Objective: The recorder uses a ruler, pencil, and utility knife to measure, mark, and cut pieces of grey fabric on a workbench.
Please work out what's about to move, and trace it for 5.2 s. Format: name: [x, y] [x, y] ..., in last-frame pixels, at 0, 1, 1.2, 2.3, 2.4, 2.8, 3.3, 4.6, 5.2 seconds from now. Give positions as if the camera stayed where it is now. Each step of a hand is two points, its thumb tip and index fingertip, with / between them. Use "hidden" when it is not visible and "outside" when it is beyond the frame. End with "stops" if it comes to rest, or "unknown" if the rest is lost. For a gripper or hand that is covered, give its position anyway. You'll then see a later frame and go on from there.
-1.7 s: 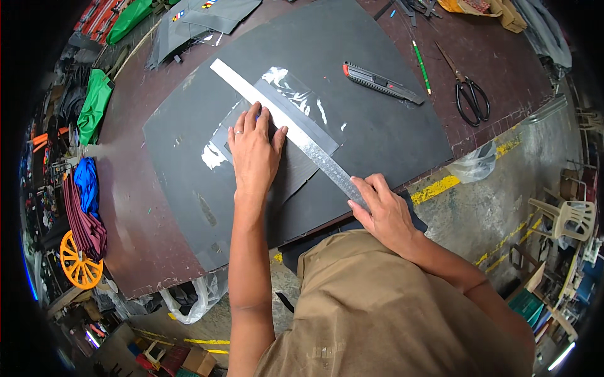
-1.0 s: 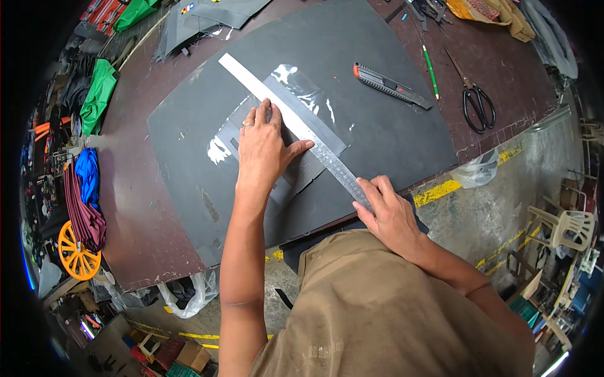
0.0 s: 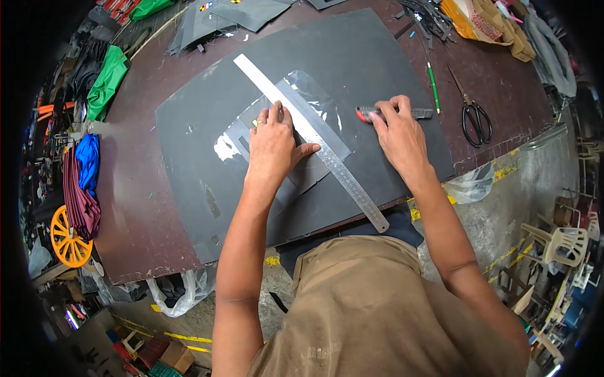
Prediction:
grey and red utility knife: [394, 114] [362, 114] [320, 111] [296, 108] [294, 109] [284, 106] [284, 114] [305, 134] [308, 150]
left hand: [314, 149]/[282, 107] [310, 153]/[275, 114] [308, 152]/[274, 114] [300, 143]/[277, 108] [299, 143]/[276, 108] [292, 145]/[271, 112] [296, 155]/[269, 120] [301, 157]/[276, 124] [296, 162]/[269, 129]
right hand: [372, 118]/[381, 109] [356, 125]/[362, 107] [318, 122]/[319, 99] [301, 129]/[302, 105] [299, 128]/[301, 105] [291, 124]/[292, 105] [286, 134]/[288, 116] [310, 155]/[306, 131] [315, 166]/[308, 147]

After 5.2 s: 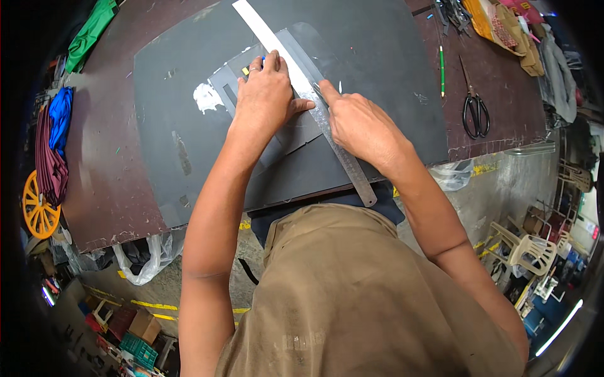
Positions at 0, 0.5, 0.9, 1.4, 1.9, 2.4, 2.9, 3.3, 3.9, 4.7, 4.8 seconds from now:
grey and red utility knife: [322, 95] [336, 107] [344, 112] [352, 114] [353, 114] [368, 120] [467, 127] [468, 97] [403, 46] [368, 46] [367, 45]
left hand: [308, 106]/[278, 59] [314, 107]/[283, 60] [317, 104]/[288, 59] [321, 102]/[291, 55] [320, 99]/[290, 52] [329, 102]/[299, 54] unknown
right hand: [338, 112]/[330, 87] [351, 125]/[345, 101] [358, 129]/[352, 105] [367, 135]/[359, 107] [364, 133]/[359, 107] [380, 140]/[372, 114] [464, 133]/[470, 120] [456, 93]/[466, 77] [396, 18]/[369, 20] [371, 11]/[339, 23] [370, 11]/[338, 24]

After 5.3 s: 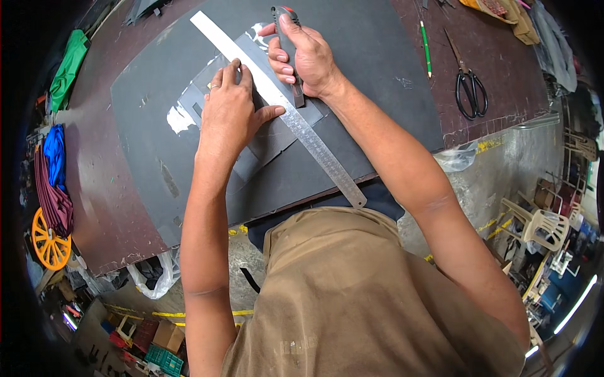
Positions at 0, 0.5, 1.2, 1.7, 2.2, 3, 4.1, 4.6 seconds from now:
long steel ruler: [279, 98] [279, 98] [279, 98] [279, 98] [279, 98] [279, 98] [290, 38] [298, 34]
grey and red utility knife: [281, 52] [274, 50] [251, 45] [243, 43] outside [388, 42] stops
grey fabric panel with clear plastic: [254, 104] [254, 104] [254, 104] [254, 104] [254, 104] [254, 104] [238, 139] [235, 142]
left hand: [278, 109]/[241, 65] [276, 113]/[243, 70] [268, 101]/[240, 73] [270, 119]/[232, 66] [273, 167]/[202, 93] [258, 170]/[190, 106] [241, 233]/[193, 215] outside/[453, 367]

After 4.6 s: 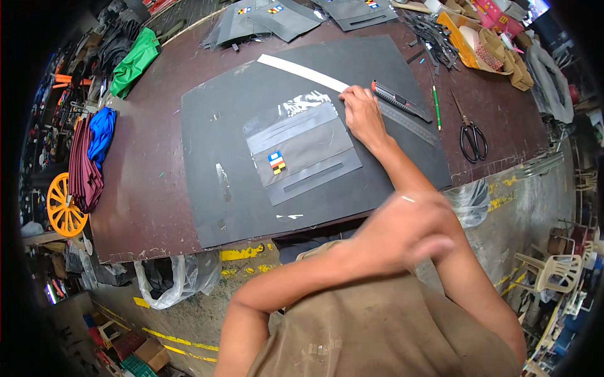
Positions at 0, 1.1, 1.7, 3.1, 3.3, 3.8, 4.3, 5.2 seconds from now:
long steel ruler: [349, 90] [355, 87] [355, 87] [355, 87] [355, 87] [361, 81] [367, 87] [349, 96]
left hand: [444, 248]/[447, 219] [503, 296]/[510, 295] [520, 305]/[521, 304] [313, 161]/[302, 135] [316, 165]/[297, 139] [333, 154]/[315, 129] [337, 153]/[316, 128] [315, 168]/[295, 144]
right hand: [346, 102]/[341, 99] [353, 92]/[349, 90] [352, 96]/[349, 94] [328, 149]/[336, 114] [353, 140]/[362, 116] [421, 129]/[424, 117] [421, 132]/[426, 127] [390, 146]/[400, 132]

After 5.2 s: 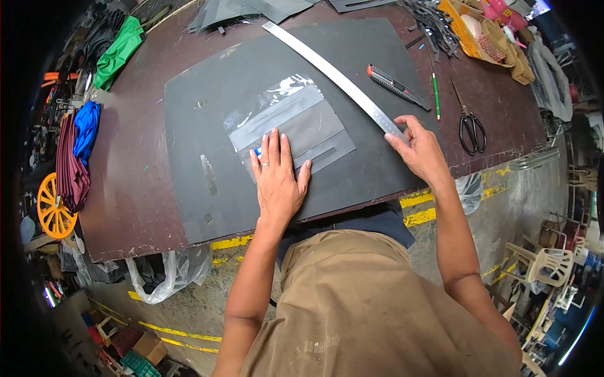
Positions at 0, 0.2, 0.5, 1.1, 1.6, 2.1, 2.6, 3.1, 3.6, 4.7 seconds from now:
long steel ruler: [343, 82] [340, 83] [336, 89] [326, 112] [336, 107] stops
grey fabric panel with clear plastic: [290, 135] [290, 135] [290, 135] [295, 123] [305, 115] [317, 108] stops
left hand: [305, 162]/[283, 136] [304, 162]/[282, 136] [306, 158]/[285, 133] [321, 119]/[304, 100] [334, 108]/[322, 87] [340, 108]/[326, 85] stops
right hand: [390, 138]/[400, 122] [381, 142]/[391, 122] [374, 148]/[381, 128] [366, 180]/[374, 160] [378, 175]/[385, 153] [382, 173]/[390, 152] stops

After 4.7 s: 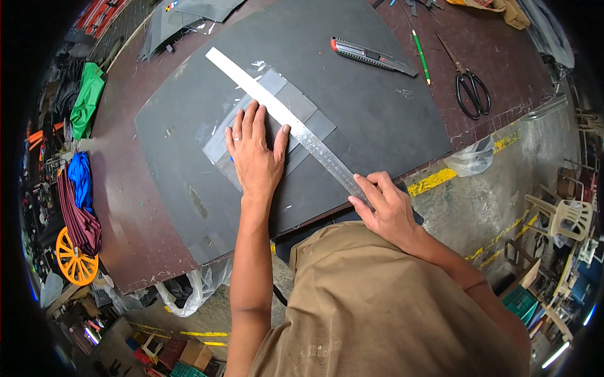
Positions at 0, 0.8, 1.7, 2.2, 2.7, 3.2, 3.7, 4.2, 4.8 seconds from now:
long steel ruler: [289, 122] [281, 123] [286, 121] [285, 121] [285, 122] [284, 123] [279, 124] [272, 120] [239, 129]

